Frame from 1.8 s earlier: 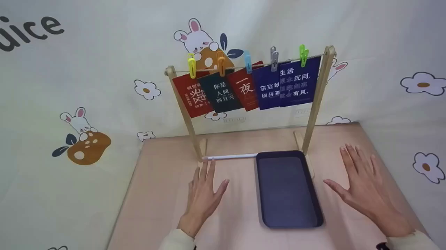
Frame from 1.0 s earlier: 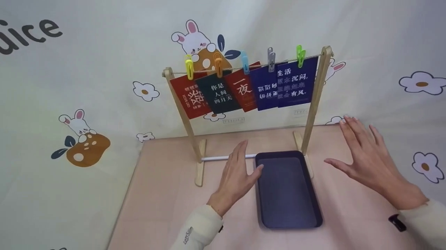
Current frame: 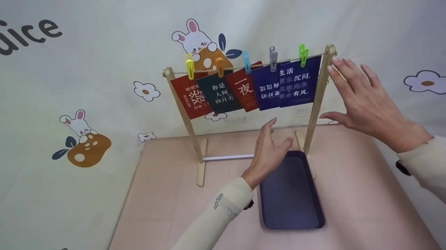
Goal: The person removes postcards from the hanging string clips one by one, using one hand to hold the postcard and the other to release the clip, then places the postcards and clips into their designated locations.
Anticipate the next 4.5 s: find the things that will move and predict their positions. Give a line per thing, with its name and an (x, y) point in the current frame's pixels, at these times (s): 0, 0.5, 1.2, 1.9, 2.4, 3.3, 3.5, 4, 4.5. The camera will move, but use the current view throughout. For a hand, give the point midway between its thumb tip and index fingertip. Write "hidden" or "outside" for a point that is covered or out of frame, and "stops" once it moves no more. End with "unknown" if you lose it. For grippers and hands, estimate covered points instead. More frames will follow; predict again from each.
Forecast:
blue postcard reading 生活原本沉闷: (298, 83) (298, 83) (298, 83) (298, 84) (301, 87) (302, 95) (302, 101) (291, 117) (275, 139)
green clothespin: (303, 56) (303, 56) (303, 56) (303, 57) (305, 59) (316, 47) (319, 45) (313, 68) (301, 97)
left hand: (281, 129) (282, 118) (281, 105) (284, 104) (286, 108) (285, 118) (283, 123) (273, 137) (260, 159)
right hand: (322, 96) (310, 70) (296, 56) (298, 51) (303, 55) (315, 43) (320, 40) (315, 65) (301, 96)

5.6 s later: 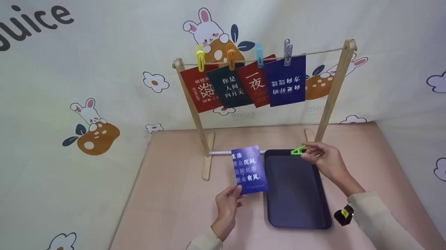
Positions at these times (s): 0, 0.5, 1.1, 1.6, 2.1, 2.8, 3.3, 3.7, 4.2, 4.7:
blue postcard reading 生活原本沉闷: (249, 170) (247, 182) (245, 187) stops
green clothespin: (299, 151) (296, 164) (293, 173) (291, 174) stops
left hand: (237, 187) (235, 197) (232, 201) (232, 201) (241, 201) (255, 208) (257, 197) (258, 185) (258, 165) (264, 135)
right hand: (300, 152) (298, 166) (294, 174) (293, 176) (295, 180) (294, 186) (295, 187) (303, 172) (304, 155) (301, 121)

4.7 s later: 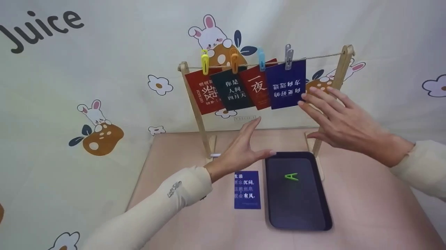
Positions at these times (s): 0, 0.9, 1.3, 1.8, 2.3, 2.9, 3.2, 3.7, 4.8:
blue postcard reading 向更好的方向迈进: (287, 85) (287, 85) (287, 85) (286, 85) (286, 87) (285, 89) (284, 90) (281, 97) (275, 139)
gray clothespin: (289, 57) (289, 57) (289, 57) (288, 57) (289, 58) (289, 61) (289, 60) (292, 53) (285, 81)
left hand: (265, 136) (272, 95) (269, 89) (268, 93) (269, 98) (268, 98) (267, 99) (264, 108) (257, 147)
right hand: (302, 121) (278, 61) (283, 42) (277, 48) (278, 49) (280, 55) (281, 54) (286, 46) (285, 82)

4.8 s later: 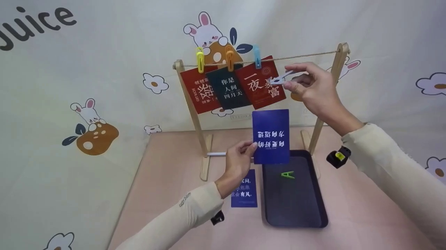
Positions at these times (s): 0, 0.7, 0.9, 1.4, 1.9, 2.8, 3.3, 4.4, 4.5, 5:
blue postcard reading 向更好的方向迈进: (271, 137) (257, 160) (255, 170) (251, 180) (245, 187) stops
gray clothespin: (281, 79) (280, 117) (281, 129) (281, 147) (283, 164) (287, 180) stops
left hand: (254, 145) (242, 169) (241, 177) (237, 187) (231, 195) (229, 194) (227, 192) (229, 192) (230, 191) (224, 176)
right hand: (281, 79) (280, 118) (281, 130) (280, 149) (285, 167) (289, 183) (290, 184) (291, 186) (292, 185) (295, 170)

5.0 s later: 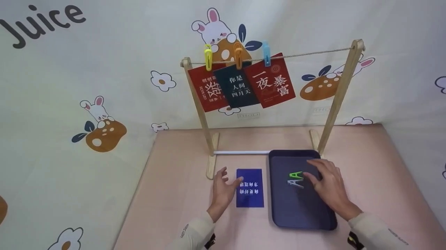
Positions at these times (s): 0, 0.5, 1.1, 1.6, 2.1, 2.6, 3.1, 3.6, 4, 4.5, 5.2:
red postcard reading 一夜暴富: (270, 81) (270, 81) (270, 81) (270, 81) (270, 81) (270, 83) (269, 84) (270, 88) (270, 92) (272, 91) (272, 99)
left hand: (231, 175) (234, 160) (239, 132) (245, 112) (250, 97) (251, 94) (252, 94) (256, 97) (254, 99) (255, 99) (255, 108)
right hand: (303, 170) (305, 150) (295, 118) (285, 80) (272, 51) (259, 45) (262, 48) (261, 49) (260, 52) (260, 49) (264, 36)

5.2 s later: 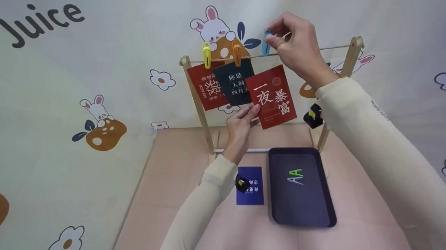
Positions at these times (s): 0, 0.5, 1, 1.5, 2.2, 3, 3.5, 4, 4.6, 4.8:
red postcard reading 一夜暴富: (272, 97) (266, 111) (259, 127) (262, 143) (257, 170) (255, 188) (253, 193) (251, 188) stops
light blue clothespin: (267, 44) (263, 54) (273, 73) (277, 89) (280, 130) (286, 164) (292, 180) (296, 191) stops
left hand: (254, 106) (249, 118) (242, 133) (244, 148) (242, 173) (241, 190) (239, 193) (238, 188) (235, 188) (234, 189)
right hand: (263, 34) (264, 48) (272, 65) (282, 88) (283, 131) (290, 166) (296, 181) (300, 190) stops

